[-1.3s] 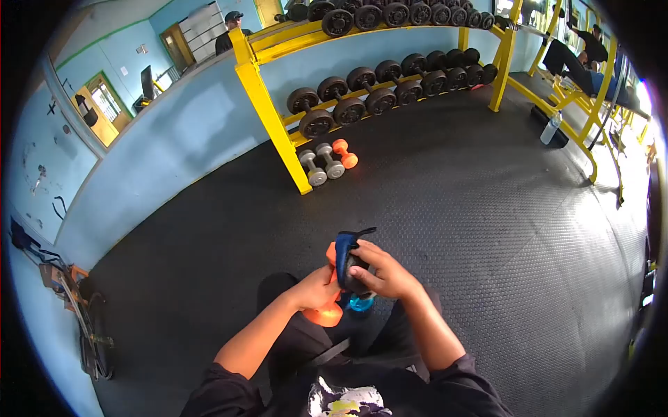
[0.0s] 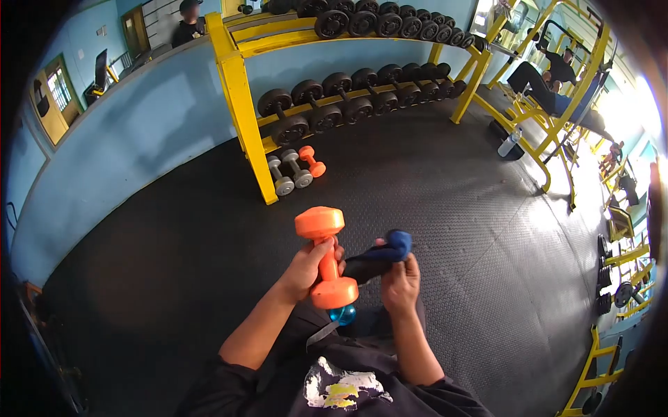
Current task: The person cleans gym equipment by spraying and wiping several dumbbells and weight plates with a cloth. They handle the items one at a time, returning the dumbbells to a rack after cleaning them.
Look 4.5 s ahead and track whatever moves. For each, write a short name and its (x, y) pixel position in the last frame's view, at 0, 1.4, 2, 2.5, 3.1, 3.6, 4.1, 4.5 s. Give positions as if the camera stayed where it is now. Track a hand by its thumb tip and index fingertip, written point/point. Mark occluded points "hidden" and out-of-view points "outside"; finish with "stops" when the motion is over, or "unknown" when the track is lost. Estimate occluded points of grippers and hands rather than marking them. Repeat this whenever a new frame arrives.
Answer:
orange dumbbell: (328, 261) (339, 257) (349, 249) (359, 271) (365, 268) (374, 274) (363, 275) (327, 266)
blue and grey cloth: (381, 255) (368, 277) (383, 258) (389, 254) (395, 243) (398, 258) (392, 250) (358, 245)
left hand: (331, 242)/(337, 245) (333, 254)/(336, 244) (330, 252)/(344, 239) (327, 269)/(339, 265) (350, 280)/(344, 272) (344, 278)/(381, 290) (322, 271)/(336, 258) (304, 261)/(310, 252)
right hand: (395, 259)/(391, 246) (372, 236)/(353, 242) (365, 279)/(385, 246) (392, 260)/(394, 237) (378, 245)/(400, 235) (436, 249)/(385, 223) (423, 250)/(418, 233) (356, 287)/(357, 269)

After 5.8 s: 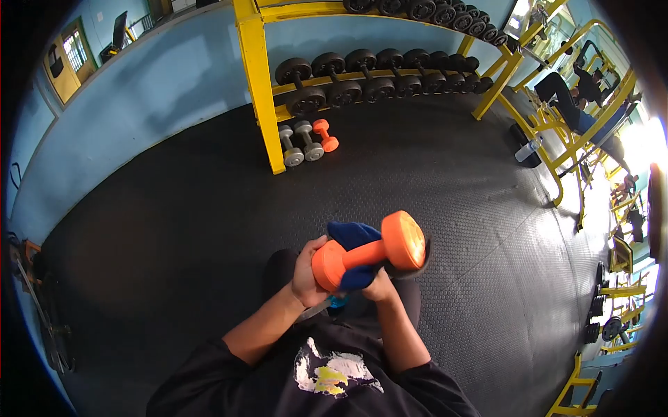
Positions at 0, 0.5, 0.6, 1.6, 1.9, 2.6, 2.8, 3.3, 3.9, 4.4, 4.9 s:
orange dumbbell: (365, 254) (352, 234) (355, 236) (358, 233) (355, 239) (361, 204) (363, 179) (344, 132) stops
blue and grey cloth: (360, 242) (395, 291) (393, 282) (374, 273) (370, 265) (363, 273) (363, 273) (363, 273) (363, 273) (363, 271) (368, 257)
left hand: (320, 238)/(352, 249) (320, 235)/(317, 227) (326, 237)/(320, 227) (334, 229)/(342, 240) (332, 236)/(350, 248) (337, 219)/(316, 207) (345, 221)/(312, 203) (343, 221)/(309, 207) (343, 221)/(310, 206) (339, 226)/(317, 205) (342, 281)/(324, 252)
right hand: (341, 280)/(345, 244) (362, 277)/(372, 274) (361, 271)/(371, 266) (361, 268)/(368, 268) (355, 271)/(363, 258) (358, 227)/(364, 209) (363, 198)/(365, 182) (348, 145)/(345, 132) (345, 151)/(350, 133) (360, 276)/(372, 265) (379, 268)/(381, 266)

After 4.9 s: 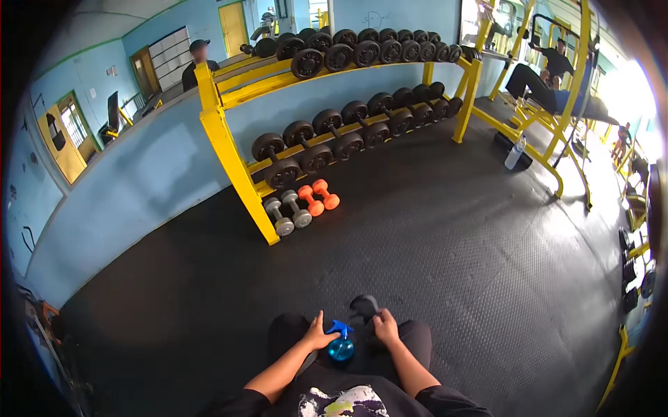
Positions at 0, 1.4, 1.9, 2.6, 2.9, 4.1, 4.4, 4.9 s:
blue and grey cloth: (364, 309) (430, 376) hidden hidden hidden hidden hidden hidden
blue spray bottle: (340, 345) (389, 398) (602, 359) (629, 308) (641, 260) (649, 233) hidden hidden
left hand: (340, 334)/(320, 310) outside/(388, 335) unknown
right hand: (374, 317)/(377, 314) (439, 396)/(421, 388) unknown

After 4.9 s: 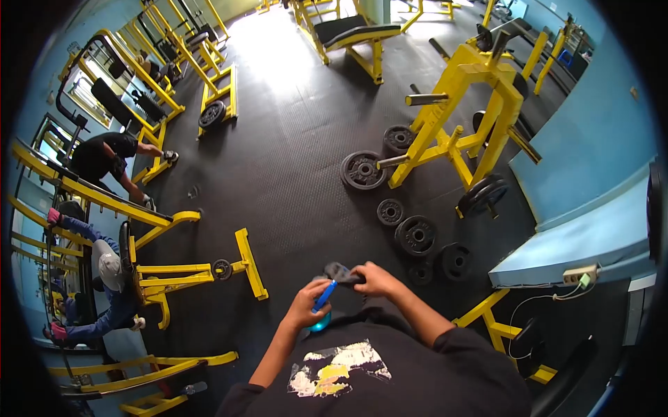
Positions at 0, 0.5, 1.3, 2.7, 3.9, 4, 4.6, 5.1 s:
blue and grey cloth: (342, 275) (319, 204) (324, 93) (357, 86) (344, 173) (343, 169) (336, 166) (328, 178)
blue spray bottle: (322, 312) (293, 200) (298, 107) (328, 67) (352, 140) (350, 140) (345, 150) (353, 149)
left hand: (328, 306)/(333, 285) (297, 202)/(304, 186) (306, 106)/(319, 96) (326, 74)/(335, 83) (353, 150)/(358, 151) (353, 150)/(357, 151) (347, 157)/(351, 159) (360, 155)/(363, 155)
right hand: (353, 290)/(352, 274) (320, 200)/(318, 206) (323, 92)/(322, 88) (365, 88)/(365, 89) (351, 174)/(354, 175) (351, 170)/(357, 171) (342, 167)/(347, 168) (335, 180)/(338, 183)

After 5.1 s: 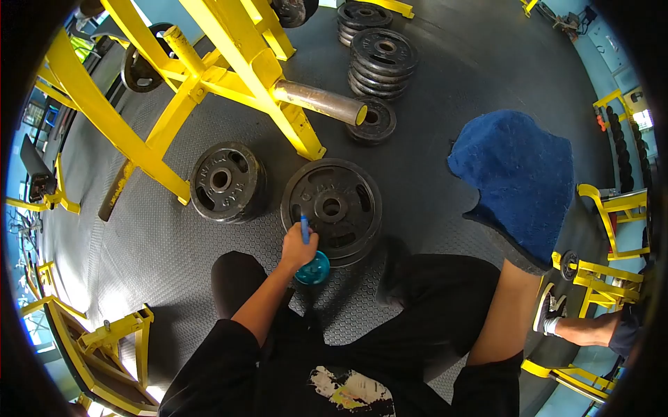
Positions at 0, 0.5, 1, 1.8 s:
blue and grey cloth: (514, 186) (503, 181) (498, 186) (370, 226)
blue spray bottle: (310, 262) (315, 280) (287, 256) (263, 230)
left hand: (314, 236)/(308, 231) (329, 271)/(333, 254) (290, 242)/(274, 226) (264, 236)/(262, 221)
right hand: (498, 170)/(514, 142) (486, 164)/(505, 132) (463, 175)/(455, 149) (360, 212)/(357, 203)

